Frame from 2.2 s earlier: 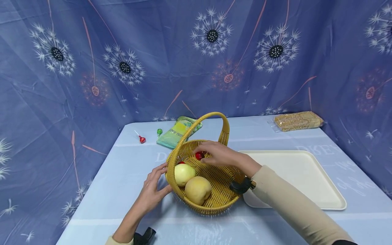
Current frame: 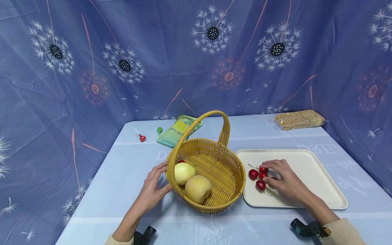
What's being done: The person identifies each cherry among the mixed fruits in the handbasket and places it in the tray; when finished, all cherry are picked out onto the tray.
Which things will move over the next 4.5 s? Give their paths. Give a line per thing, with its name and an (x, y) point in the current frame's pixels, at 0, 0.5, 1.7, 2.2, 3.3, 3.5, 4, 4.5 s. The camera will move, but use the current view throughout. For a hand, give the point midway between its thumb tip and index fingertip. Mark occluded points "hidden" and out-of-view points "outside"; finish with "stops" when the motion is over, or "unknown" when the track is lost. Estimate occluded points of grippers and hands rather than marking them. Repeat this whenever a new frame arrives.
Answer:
red cherry: (181, 162) (181, 162) (181, 162) (181, 162) (191, 160) (193, 157) (204, 152) hidden
right hand: (263, 174) (245, 163) (190, 155) (184, 161) (188, 163) (190, 160) (202, 154) unknown

